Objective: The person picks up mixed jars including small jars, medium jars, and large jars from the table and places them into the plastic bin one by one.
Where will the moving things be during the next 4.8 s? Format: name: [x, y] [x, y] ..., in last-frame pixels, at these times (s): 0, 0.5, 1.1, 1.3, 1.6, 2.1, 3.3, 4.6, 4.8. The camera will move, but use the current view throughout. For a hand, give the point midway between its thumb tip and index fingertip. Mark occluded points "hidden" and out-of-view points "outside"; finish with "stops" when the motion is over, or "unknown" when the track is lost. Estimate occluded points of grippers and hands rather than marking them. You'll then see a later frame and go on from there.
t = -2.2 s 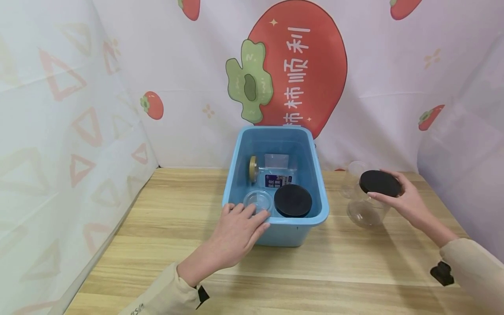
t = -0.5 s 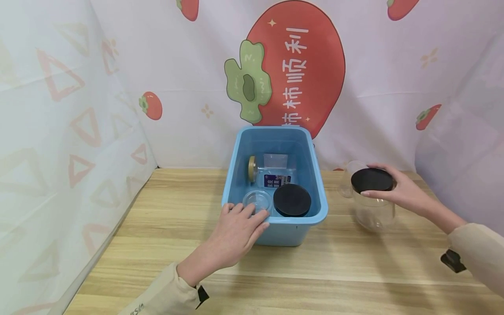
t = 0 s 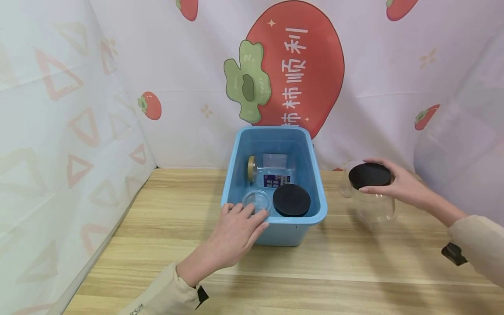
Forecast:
large clear jar with black lid: [373, 194] [372, 190] [370, 184] [369, 182] [367, 179] [363, 172] [350, 161] [340, 148] [338, 147]
right hand: [366, 174] [365, 171] [360, 165] [358, 163] [356, 159] [351, 153] [336, 143] [323, 132] [321, 130]

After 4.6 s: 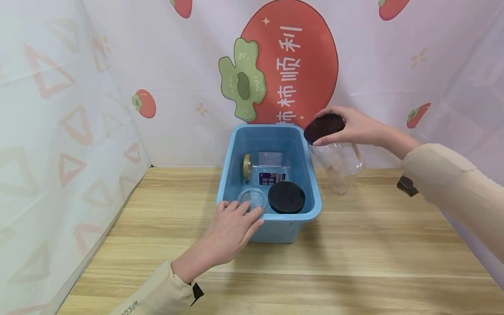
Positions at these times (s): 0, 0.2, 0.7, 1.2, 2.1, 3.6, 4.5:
large clear jar with black lid: [334, 146] [332, 145] [327, 140] [322, 136] [310, 134] [283, 146] [273, 155]
right hand: [318, 130] [316, 128] [310, 124] [303, 119] [289, 117] [263, 132] [254, 142]

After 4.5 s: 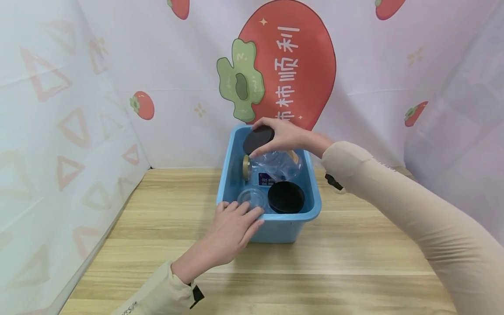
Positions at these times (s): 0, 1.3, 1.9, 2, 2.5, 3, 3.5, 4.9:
large clear jar with black lid: [272, 155] [265, 186] stops
right hand: [253, 142] [265, 141] [277, 137] [279, 138] [289, 142] [305, 144] [320, 146] [344, 155]

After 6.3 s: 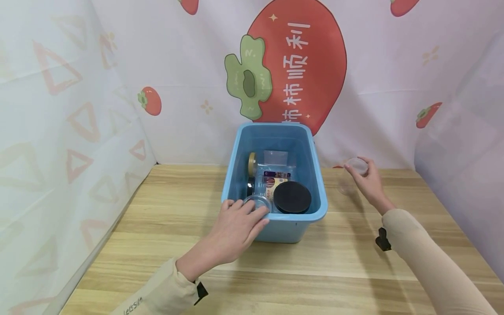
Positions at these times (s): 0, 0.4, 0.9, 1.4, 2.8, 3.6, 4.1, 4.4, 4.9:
slim clear jar with clear lid: [352, 176] [351, 176] [351, 176] [353, 177] [354, 167] [352, 156] [350, 150] [346, 146] [340, 143]
right hand: [356, 161] [355, 162] [352, 162] [349, 160] [339, 151] [338, 141] [333, 135] [328, 132] [319, 129]

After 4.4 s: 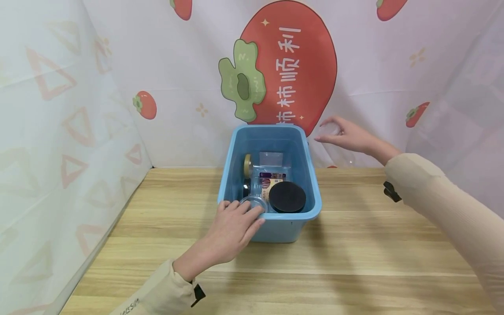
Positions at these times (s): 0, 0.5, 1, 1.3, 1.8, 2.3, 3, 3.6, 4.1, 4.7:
slim clear jar with clear lid: [337, 145] [331, 142] [324, 139] [320, 136] [312, 135] [302, 136] [291, 140] [286, 144] [283, 147] [269, 170]
right hand: [320, 132] [312, 129] [307, 126] [302, 124] [292, 124] [282, 124] [272, 129] [267, 135] [264, 139] unknown

